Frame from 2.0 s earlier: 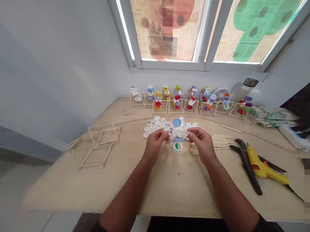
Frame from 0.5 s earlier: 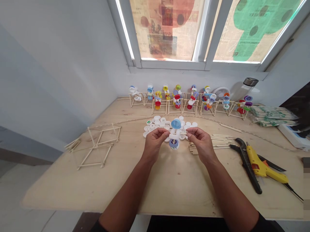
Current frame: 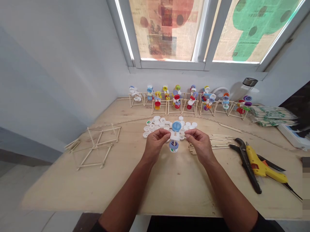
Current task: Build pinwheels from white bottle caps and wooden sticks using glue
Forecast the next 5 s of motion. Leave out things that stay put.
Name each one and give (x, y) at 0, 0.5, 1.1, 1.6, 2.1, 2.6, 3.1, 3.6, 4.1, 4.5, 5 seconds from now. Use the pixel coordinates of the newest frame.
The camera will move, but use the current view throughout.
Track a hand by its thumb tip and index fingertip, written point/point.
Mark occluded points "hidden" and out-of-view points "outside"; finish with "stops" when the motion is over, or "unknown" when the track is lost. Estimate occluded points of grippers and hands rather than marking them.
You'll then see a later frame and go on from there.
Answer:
white and blue bottle-cap pinwheel rotor: (175, 136) (176, 136) (180, 134) (179, 137) (180, 135) (182, 132) (181, 137) (178, 136) (179, 133) (178, 134) (179, 139)
left hand: (172, 135)/(170, 135) (172, 135)/(170, 134) (171, 133)/(171, 136) (168, 130)/(166, 147) (170, 131)/(168, 143) (173, 136)/(172, 135) (170, 132)/(167, 147) (170, 133)/(168, 143) (172, 136)/(170, 135) (170, 133)/(169, 138) (170, 131)/(168, 145)
right hand: (185, 135)/(185, 134) (185, 135)/(185, 134) (188, 134)/(187, 132) (187, 132)/(186, 133) (187, 132)/(187, 131) (190, 132)/(191, 128) (191, 131)/(190, 129) (190, 131)/(190, 128) (190, 133)/(191, 128) (189, 132)/(190, 129) (189, 132)/(188, 130)

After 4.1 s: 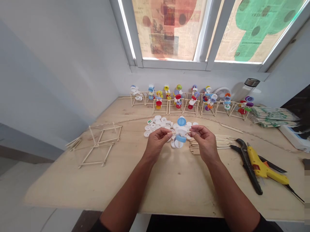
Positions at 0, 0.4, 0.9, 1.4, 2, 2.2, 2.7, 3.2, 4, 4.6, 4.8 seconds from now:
white and blue bottle-cap pinwheel rotor: (181, 133) (180, 134) (180, 139) (179, 136) (179, 135) (179, 136) (175, 137) (176, 135) (180, 135) (183, 134) (183, 134)
left hand: (173, 135)/(171, 134) (172, 133)/(170, 138) (171, 130)/(169, 145) (169, 130)/(168, 141) (173, 134)/(171, 134) (171, 133)/(171, 137) (168, 130)/(167, 143) (172, 133)/(170, 136) (176, 136)/(174, 132) (174, 135)/(174, 132) (174, 134)/(173, 135)
right hand: (191, 132)/(193, 128) (190, 132)/(191, 129) (191, 131)/(190, 130) (188, 134)/(186, 134) (187, 134)/(188, 132) (188, 134)/(187, 134) (188, 133)/(190, 145) (189, 132)/(190, 138) (187, 133)/(188, 137) (191, 130)/(191, 137) (191, 130)/(191, 137)

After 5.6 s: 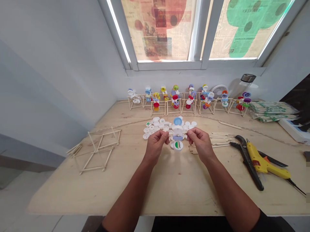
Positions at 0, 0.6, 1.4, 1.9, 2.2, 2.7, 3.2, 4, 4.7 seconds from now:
white and blue bottle-cap pinwheel rotor: (178, 134) (178, 132) (175, 137) (177, 133) (177, 134) (175, 139) (175, 140) (176, 132) (176, 136)
left hand: (169, 133)/(168, 142) (170, 136)/(168, 135) (167, 132)/(164, 147) (170, 136)/(168, 136) (171, 135)/(168, 136) (167, 132)/(165, 147) (168, 132)/(164, 148) (171, 136)/(169, 135) (173, 137)/(171, 135)
right hand: (187, 131)/(188, 137) (187, 132)/(186, 131) (187, 131)/(189, 143) (188, 132)/(187, 133) (188, 132)/(187, 133) (187, 132)/(189, 143) (187, 131)/(190, 144) (187, 133)/(187, 132) (186, 132)/(187, 137)

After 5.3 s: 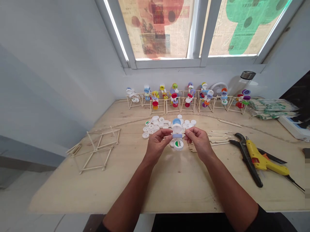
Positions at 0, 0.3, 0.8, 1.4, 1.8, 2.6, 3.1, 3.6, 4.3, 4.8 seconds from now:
left hand: (174, 137)/(172, 134) (173, 136)/(171, 132) (172, 136)/(172, 134) (174, 137)/(174, 136) (173, 136)/(173, 135) (170, 134)/(170, 132) (162, 128)/(165, 127) (156, 132)/(158, 127) (100, 166)/(98, 162) (100, 172)/(102, 171)
right hand: (185, 130)/(186, 136) (186, 130)/(187, 135) (186, 130)/(187, 135) (184, 133)/(183, 135) (183, 133)/(182, 134) (182, 136)/(179, 137) (184, 135)/(182, 136) stops

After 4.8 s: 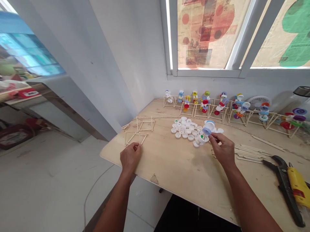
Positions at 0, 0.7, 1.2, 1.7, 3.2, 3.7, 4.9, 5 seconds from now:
white and blue bottle-cap pinwheel rotor: (206, 131) (210, 131) (204, 134) (188, 136) (178, 146) stops
wooden stick stand: (136, 139) (174, 153) (176, 155) stops
left hand: (140, 146)/(140, 147) (183, 163)/(182, 164) (164, 155)/(164, 151) (167, 150)/(167, 145) stops
right hand: (210, 136)/(208, 136) (213, 135)/(209, 135) (207, 138)/(204, 137) (193, 139)/(191, 140) (183, 148)/(181, 148) (186, 149)/(185, 147) (187, 149)/(187, 149) (187, 149)/(187, 149)

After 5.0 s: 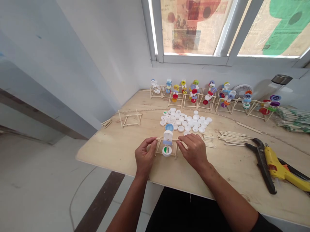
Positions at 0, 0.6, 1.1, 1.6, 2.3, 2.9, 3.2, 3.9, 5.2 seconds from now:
white and blue bottle-cap pinwheel rotor: (168, 139) (168, 139) (167, 140) (167, 140) (167, 140) (167, 140) (164, 138) (150, 106) (160, 92)
wooden stick stand: (167, 148) (167, 148) (167, 148) (167, 148) (167, 148) (167, 148) (165, 146) (152, 118) (160, 100)
left hand: (156, 142)/(156, 139) (156, 143)/(156, 139) (157, 149)/(156, 144) (158, 149)/(158, 147) (156, 149)/(156, 147) (156, 147)/(158, 148) (155, 147)/(156, 149) (144, 120)/(145, 122) (154, 100)/(155, 102)
right hand: (178, 141)/(178, 141) (178, 142)/(177, 139) (187, 137)/(183, 138) (187, 137)/(185, 140) (184, 138)/(182, 143) (184, 139)/(182, 144) (183, 143)/(182, 148) (181, 146)/(179, 152) (178, 147)/(177, 152)

